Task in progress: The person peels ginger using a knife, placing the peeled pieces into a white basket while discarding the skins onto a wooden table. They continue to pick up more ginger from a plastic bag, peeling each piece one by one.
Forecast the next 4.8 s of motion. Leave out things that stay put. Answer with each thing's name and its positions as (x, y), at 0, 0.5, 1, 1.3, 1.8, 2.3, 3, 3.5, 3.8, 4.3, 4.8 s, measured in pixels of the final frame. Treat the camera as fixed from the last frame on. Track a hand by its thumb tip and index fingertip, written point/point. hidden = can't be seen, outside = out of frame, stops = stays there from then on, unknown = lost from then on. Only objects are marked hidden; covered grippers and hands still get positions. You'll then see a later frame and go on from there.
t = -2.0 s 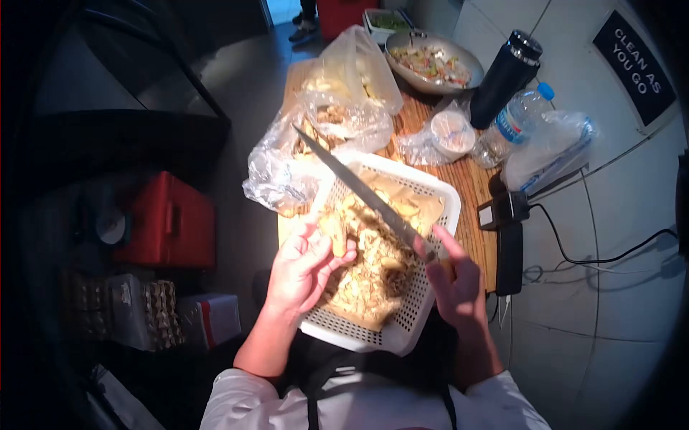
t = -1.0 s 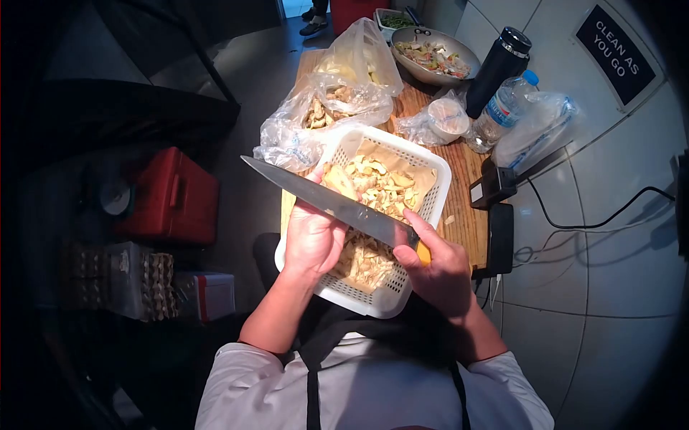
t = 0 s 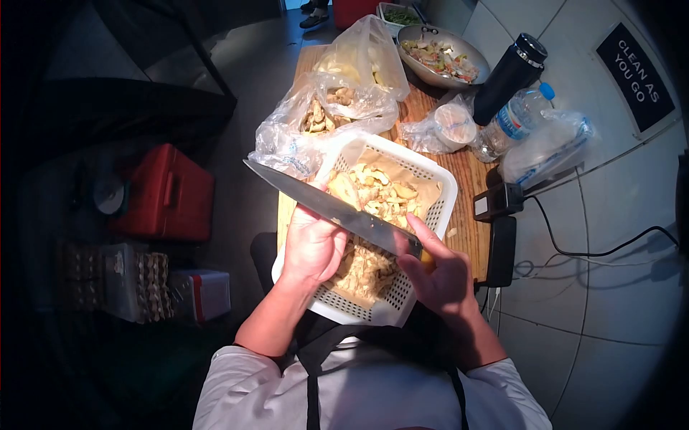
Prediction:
long knife with yellow handle: (347, 215) (344, 174) (354, 155) (342, 143) (336, 175) (339, 172) (342, 168) (321, 157) (329, 143) (339, 183) (339, 192)
partly peeled ginger piece: (342, 190) (380, 234) (332, 174) (334, 159) (335, 159) (337, 153) (338, 153) (397, 213) (363, 204) (327, 171) (320, 176)
left hand: (344, 207)/(331, 170) (368, 235)/(374, 213) (323, 174)/(322, 153) (323, 151)/(327, 137) (339, 168)/(342, 155) (345, 171)/(333, 141) (342, 167)/(335, 145) (398, 208)/(400, 184) (351, 202)/(354, 181) (329, 186)/(321, 159) (322, 187)/(302, 157)
right hand: (399, 260)/(413, 219) (393, 225)/(406, 186) (403, 205)/(417, 180) (397, 191)/(409, 165) (406, 223)/(422, 177) (440, 230)/(448, 170) (441, 220)/(443, 167) (401, 195)/(398, 166) (417, 185)/(404, 159) (424, 226)/(423, 177) (420, 232)/(421, 186)

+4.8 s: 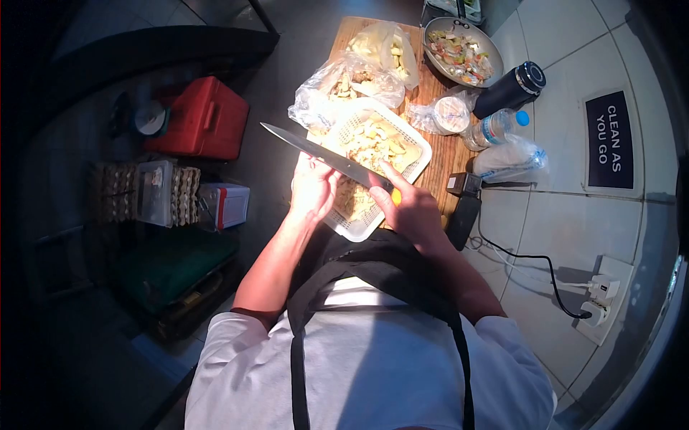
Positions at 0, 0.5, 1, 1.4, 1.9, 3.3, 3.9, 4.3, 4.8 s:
long knife with yellow handle: (338, 162) (336, 156) (336, 156) (345, 135) (350, 137) (364, 135) (360, 137) (369, 150) (350, 175)
partly peeled ginger piece: (332, 148) (343, 171) (344, 172) (354, 172) (346, 173) (328, 172) (336, 178) (310, 128) hidden
left hand: (331, 155)/(324, 135) (344, 162)/(345, 146) (345, 166)/(353, 155) (350, 173)/(360, 164) (349, 171)/(356, 171) (343, 175)/(334, 162) (347, 186)/(335, 170) (316, 131)/(312, 121) (353, 87)/(352, 89)
right hand: (374, 192)/(385, 167) (375, 188)/(386, 162) (373, 190)/(386, 162) (387, 172)/(391, 151) (387, 174)/(393, 155) (397, 172)/(405, 158) (396, 176)/(403, 160) (396, 181)/(408, 171) (374, 199)/(394, 185)

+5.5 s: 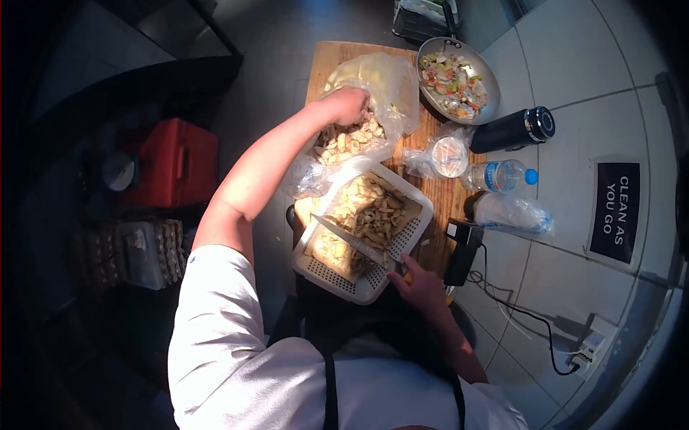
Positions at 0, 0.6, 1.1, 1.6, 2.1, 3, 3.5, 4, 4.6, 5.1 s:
long knife with yellow handle: (362, 246) (357, 250) (356, 249) (359, 247) (370, 243) (343, 263) (359, 209) (355, 245) (355, 272) (353, 218)
slender ginger piece: hidden hidden (330, 152) (329, 144) (311, 209) (352, 272) (382, 270) (360, 267) (359, 273) (366, 259)
left hand: (362, 112)/(366, 101) (329, 160)/(336, 152) (330, 152)/(326, 152) (316, 146)/(318, 136) (305, 220)/(310, 194) (358, 267)/(358, 258) (384, 277)/(382, 263) (366, 262)/(368, 253) (366, 270)/(363, 256) (370, 270)/(367, 251)
right hand: (389, 277)/(404, 257) (388, 278)/(402, 260) (386, 277)/(400, 259) (388, 277)/(404, 260) (403, 276)/(409, 264) (384, 293)/(393, 259) (396, 248)/(389, 231) (396, 279)/(393, 252) (393, 298)/(395, 268) (392, 247)/(386, 235)

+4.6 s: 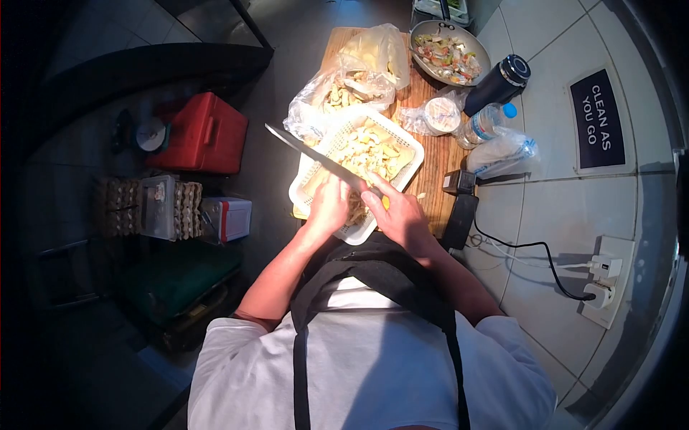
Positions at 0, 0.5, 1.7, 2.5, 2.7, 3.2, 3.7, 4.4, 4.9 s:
long knife with yellow handle: (334, 168) (342, 138) (352, 161) (342, 167) (343, 168) (340, 163) (334, 168) (336, 168) (347, 148)
slender ginger piece: (342, 183) (353, 178) (337, 177) (335, 179) (334, 180) (337, 172) (328, 158) (330, 158) (356, 172)
left hand: (348, 179)/(348, 168) (355, 187)/(355, 173) (324, 171)/(333, 162) (320, 169)/(333, 171) (320, 169)/(334, 171) (338, 165)/(345, 158) (328, 148)/(336, 146) (335, 159)/(336, 151) (347, 168)/(351, 158)
right hand: (367, 195)/(373, 174) (375, 165)/(373, 161) (377, 185)/(379, 182) (371, 193)/(375, 187) (371, 195)/(374, 188) (371, 191)/(373, 179) (373, 198)/(379, 173) (373, 197)/(379, 175) (377, 180)/(383, 166)

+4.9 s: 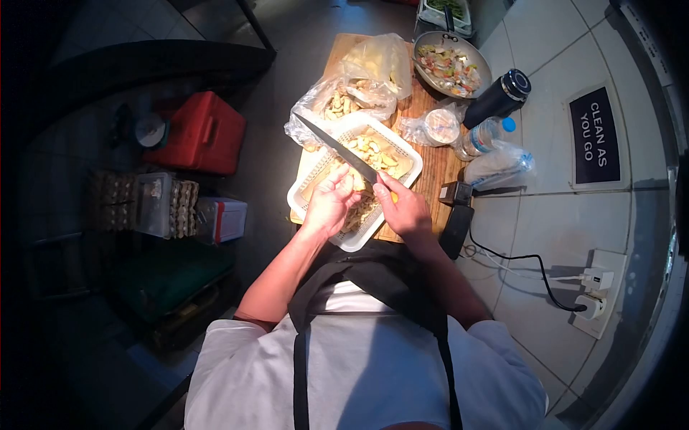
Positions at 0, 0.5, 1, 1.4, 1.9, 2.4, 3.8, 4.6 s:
long knife with yellow handle: (348, 156) (339, 176) (333, 170) (352, 165) (342, 184) (341, 182) stops
slender ginger piece: (355, 180) (333, 181) (343, 188) (346, 198) (326, 169) (329, 166) (339, 180) (334, 174)
left hand: (346, 176)/(351, 166) (337, 171)/(342, 164) (338, 178)/(349, 173) (340, 193)/(350, 187) (333, 180)/(331, 163) (334, 175)/(331, 158) (338, 175)/(342, 164) (338, 171)/(337, 157)
right hand: (376, 189)/(383, 175) (371, 207)/(376, 192) (366, 200)/(369, 189) (377, 194)/(378, 186) (374, 214)/(378, 200) (373, 213)/(379, 197) (380, 204)/(381, 196) (378, 204)/(381, 192)

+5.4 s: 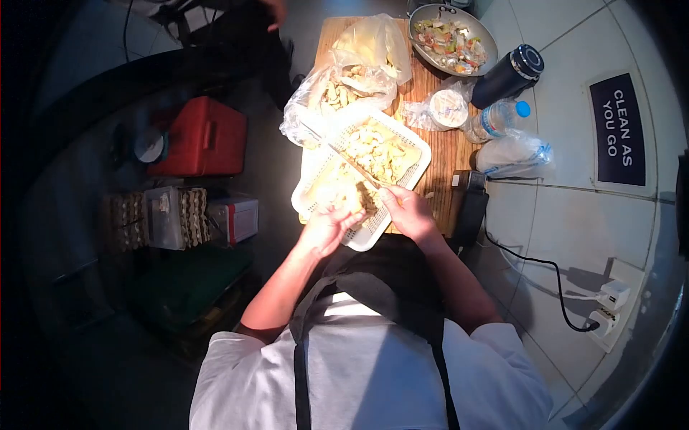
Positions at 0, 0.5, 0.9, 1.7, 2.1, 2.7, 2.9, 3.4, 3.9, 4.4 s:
long knife with yellow handle: (349, 160) (349, 170) (337, 194) (322, 190) (320, 186) (338, 189) (330, 193) (325, 185) (322, 187) (325, 175)
slender ginger piece: (352, 202) (341, 172) (338, 180) (309, 174) (320, 194) (353, 208) (347, 212) (336, 196) (335, 199) (350, 205)
left hand: (346, 201)/(349, 185) (338, 173)/(338, 150) (339, 188)/(337, 162) (318, 192)/(317, 161) (322, 195)/(328, 180) (349, 203)/(356, 196) (344, 204)/(352, 198) (342, 197)/(348, 185) (340, 194)/(342, 186) (355, 206)/(356, 199)
right hand: (382, 191)/(384, 187) (381, 202)/(386, 188) (367, 225)/(377, 204) (348, 223)/(357, 205) (347, 216)/(356, 199) (366, 218)/(376, 200) (358, 219)/(366, 200) (353, 216)/(363, 194) (348, 215)/(362, 187) (351, 206)/(361, 184)

